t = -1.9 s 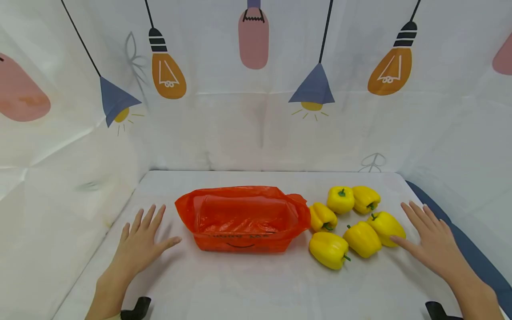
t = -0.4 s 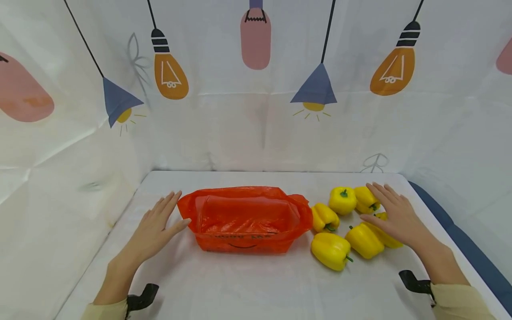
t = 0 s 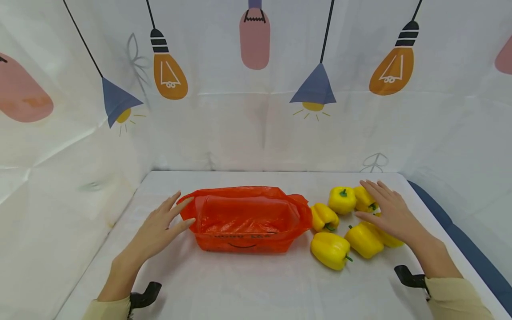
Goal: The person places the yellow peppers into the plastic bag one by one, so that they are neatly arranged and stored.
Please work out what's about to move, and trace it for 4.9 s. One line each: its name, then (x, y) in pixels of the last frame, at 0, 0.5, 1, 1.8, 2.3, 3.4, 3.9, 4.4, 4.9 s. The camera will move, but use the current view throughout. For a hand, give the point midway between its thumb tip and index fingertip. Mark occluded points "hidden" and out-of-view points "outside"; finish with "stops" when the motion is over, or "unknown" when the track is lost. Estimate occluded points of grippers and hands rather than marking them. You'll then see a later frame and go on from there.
yellow bell pepper: (342, 200) (342, 200) (342, 200) (342, 200) (342, 199) (340, 192) (335, 187) (326, 182) (317, 178)
right hand: (363, 199) (352, 198) (346, 199) (345, 199) (343, 199) (342, 191) (337, 186) (328, 183) (318, 178)

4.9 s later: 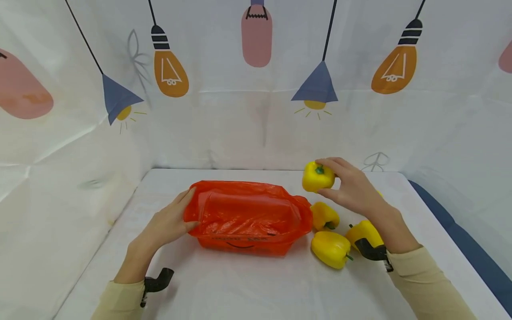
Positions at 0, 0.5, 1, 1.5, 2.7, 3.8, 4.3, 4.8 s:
yellow bell pepper: (318, 177) (303, 175) (278, 174) (257, 181) (232, 200) (221, 203) (219, 201) (220, 198)
right hand: (320, 177) (304, 175) (278, 175) (256, 183) (229, 202) (217, 203) (216, 201) (220, 199)

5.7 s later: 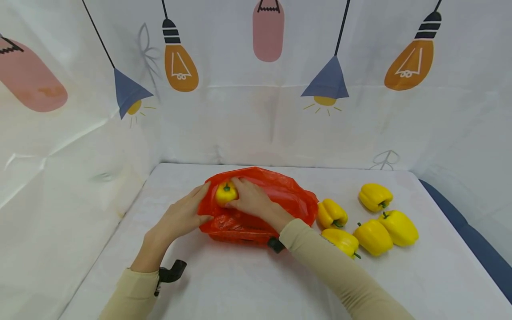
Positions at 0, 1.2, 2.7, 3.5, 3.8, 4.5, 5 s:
right hand: (226, 195) (227, 193) (243, 201) (258, 202) (266, 199) (283, 189) (300, 184)

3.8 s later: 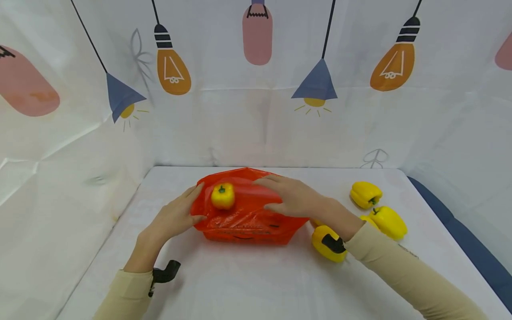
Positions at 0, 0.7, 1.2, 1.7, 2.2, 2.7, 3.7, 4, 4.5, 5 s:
right hand: (259, 198) (275, 187) (291, 182) (305, 181) (315, 195) (325, 208) (334, 211) (331, 209) (326, 214) (322, 212)

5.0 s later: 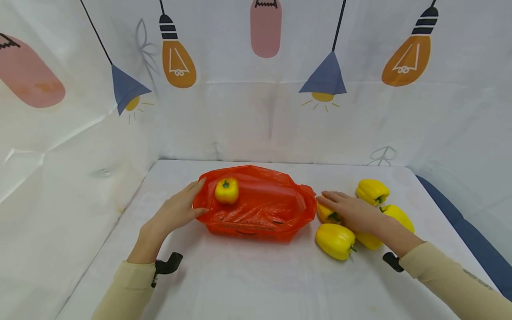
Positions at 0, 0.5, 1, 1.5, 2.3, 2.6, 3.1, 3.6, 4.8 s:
yellow bell pepper: (330, 210) (329, 210) (329, 211) (329, 208) (331, 196) (330, 192) (327, 183) (317, 174) (275, 179)
right hand: (327, 211) (326, 212) (327, 213) (328, 210) (333, 198) (331, 195) (329, 185) (320, 177) (276, 183)

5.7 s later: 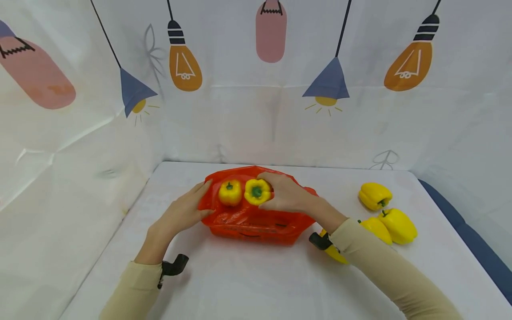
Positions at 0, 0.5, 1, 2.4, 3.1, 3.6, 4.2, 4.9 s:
right hand: (258, 195) (255, 195) (253, 195) (254, 192) (253, 193) (257, 194) (264, 196) (281, 193)

